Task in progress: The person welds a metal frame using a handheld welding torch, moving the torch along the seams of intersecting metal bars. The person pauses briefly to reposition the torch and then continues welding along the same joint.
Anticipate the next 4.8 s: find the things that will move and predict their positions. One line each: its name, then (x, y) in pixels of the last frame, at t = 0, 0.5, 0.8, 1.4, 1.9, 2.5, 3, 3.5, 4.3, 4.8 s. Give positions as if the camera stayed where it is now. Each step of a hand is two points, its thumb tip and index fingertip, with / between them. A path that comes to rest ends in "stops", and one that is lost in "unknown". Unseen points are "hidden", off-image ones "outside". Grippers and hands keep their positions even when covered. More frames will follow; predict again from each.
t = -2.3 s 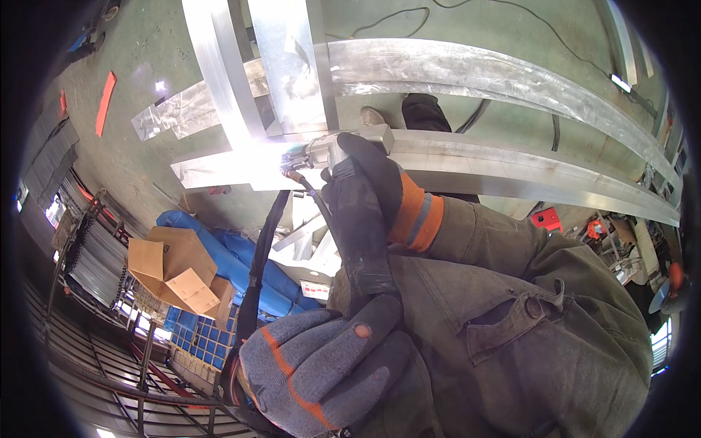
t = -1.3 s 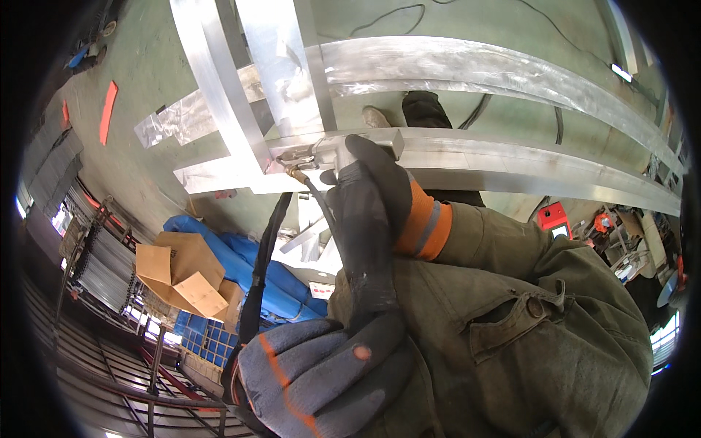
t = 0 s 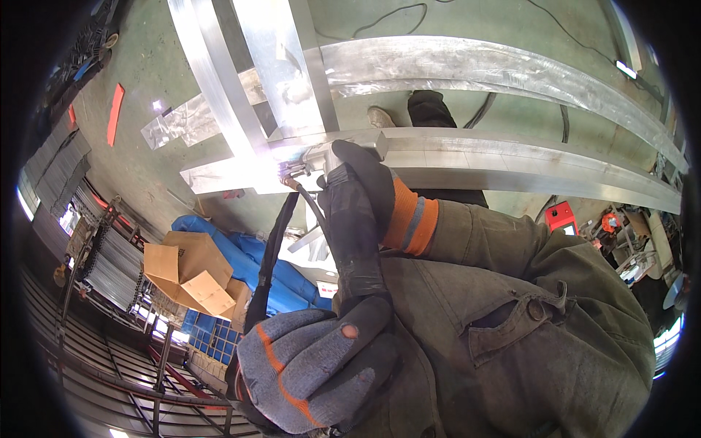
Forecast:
handheld welding torch: (349, 206) (345, 206) (345, 207) (351, 192) (345, 192) (343, 194) (344, 193) (357, 185) (358, 190) (355, 194)
left hand: (355, 381)/(366, 367) (362, 382)/(363, 368) (359, 379)/(364, 371) (352, 363)/(361, 350) (338, 367)/(348, 342) (349, 366)/(361, 357) (354, 367)/(354, 361) (356, 380)/(368, 360) (364, 370)/(375, 356) (367, 375)/(374, 357)
right hand: (329, 208)/(330, 149) (328, 213)/(327, 152) (331, 213)/(331, 153) (339, 174)/(340, 146) (330, 178)/(333, 150) (336, 176)/(330, 157) (328, 187)/(326, 157) (336, 187)/(339, 148) (338, 188)/(338, 150) (333, 212)/(336, 150)

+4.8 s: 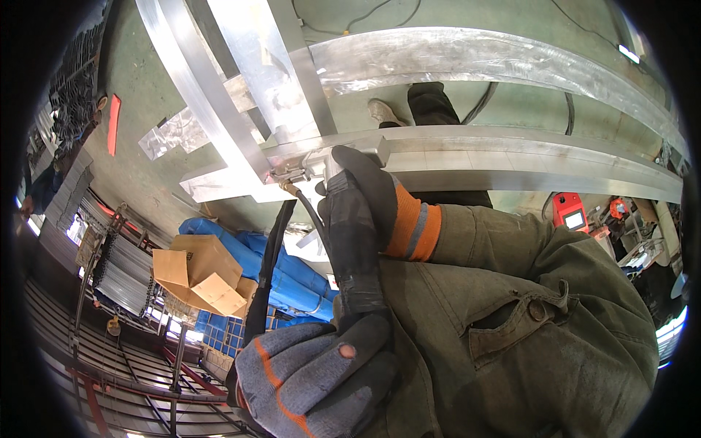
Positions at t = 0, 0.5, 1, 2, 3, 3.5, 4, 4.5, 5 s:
right hand: (331, 223)/(330, 158) (330, 225)/(329, 160) (330, 219)/(329, 156) (329, 199)/(326, 154) (327, 212)/(325, 153) (326, 214)/(320, 154) (327, 217)/(322, 156) (326, 221)/(322, 154) (329, 224)/(328, 148)

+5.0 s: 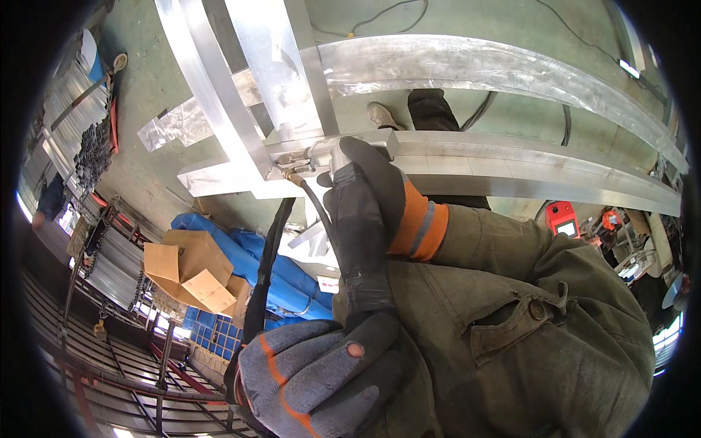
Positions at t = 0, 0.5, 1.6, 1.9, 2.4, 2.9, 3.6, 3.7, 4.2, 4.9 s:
left hand: (374, 393)/(386, 380) (361, 394)/(376, 371) (365, 380)/(366, 370) (368, 384)/(371, 373) (361, 385)/(365, 372) (379, 383)/(383, 372) (359, 394)/(374, 370) (357, 393)/(369, 370) (358, 384)/(365, 373) (361, 380)/(358, 374)
right hand: (332, 222)/(334, 147) (334, 203)/(333, 156) (330, 215)/(332, 154) (329, 217)/(329, 154) (329, 218)/(330, 153) (333, 212)/(328, 155) (333, 221)/(332, 153) (331, 220)/(331, 154) stops

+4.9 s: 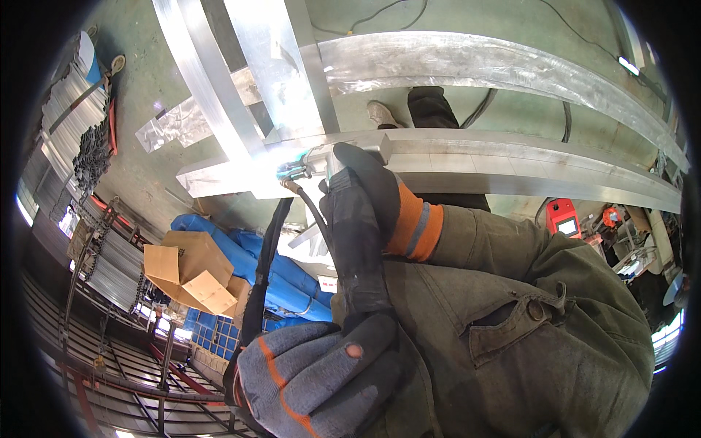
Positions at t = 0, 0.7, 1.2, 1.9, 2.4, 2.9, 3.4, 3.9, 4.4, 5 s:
left hand: (368, 384)/(364, 378) (378, 379)/(367, 378) (380, 377)/(375, 381) (365, 392)/(372, 385) (358, 399)/(370, 381) (361, 382)/(370, 379) (369, 378)/(371, 380) (362, 383)/(363, 382) (364, 393)/(369, 393) (357, 391)/(365, 382)
right hand: (331, 214)/(331, 154) (327, 230)/(324, 155) (330, 223)/(332, 153) (332, 221)/(332, 152) (335, 205)/(339, 152) (331, 219)/(333, 155) (328, 221)/(330, 154) (326, 220)/(319, 157) (336, 216)/(337, 157) (331, 219)/(331, 157)

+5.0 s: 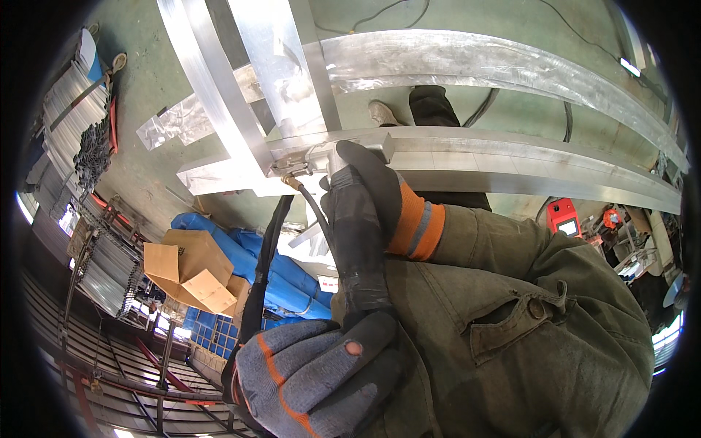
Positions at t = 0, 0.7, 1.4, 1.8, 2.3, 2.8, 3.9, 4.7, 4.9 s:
left hand: (360, 391)/(368, 381) (370, 382)/(377, 375) (375, 381)/(373, 376) (368, 381)/(368, 376) (361, 391)/(374, 386) (360, 390)/(366, 379) (369, 387)/(369, 385) stops

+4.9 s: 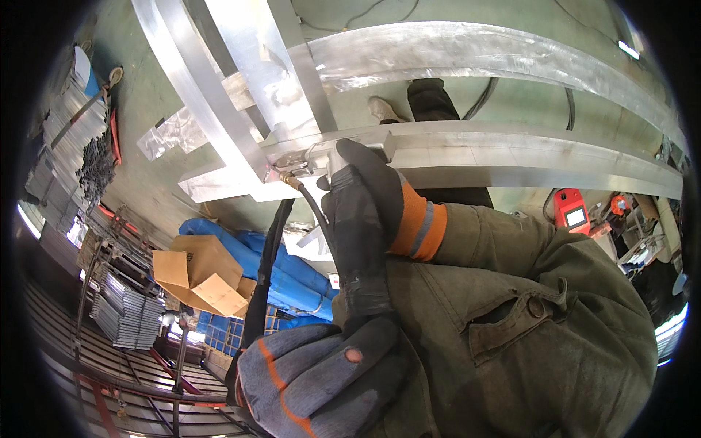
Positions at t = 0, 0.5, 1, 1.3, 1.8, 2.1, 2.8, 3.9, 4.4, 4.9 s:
handheld welding torch: (355, 206) (357, 204) (354, 208) (352, 210) (351, 210) (354, 213) (354, 213) (365, 214) (355, 220) (351, 221)
left hand: (363, 391)/(370, 386) (375, 395)/(379, 389) (366, 377)/(371, 371) (367, 381)/(374, 376) (362, 386)/(366, 384) (387, 369)/(380, 377) (380, 373)/(382, 378) (375, 406)/(386, 393) (373, 403)/(382, 395) (378, 392)/(378, 392)
right hand: (335, 211)/(336, 151) (332, 203)/(334, 161) (331, 197)/(332, 176) (329, 204)/(322, 171) (331, 196)/(324, 167) (331, 207)/(323, 167) (333, 210)/(325, 168) (350, 162)/(341, 161) (334, 232)/(332, 161) (330, 227)/(322, 168)

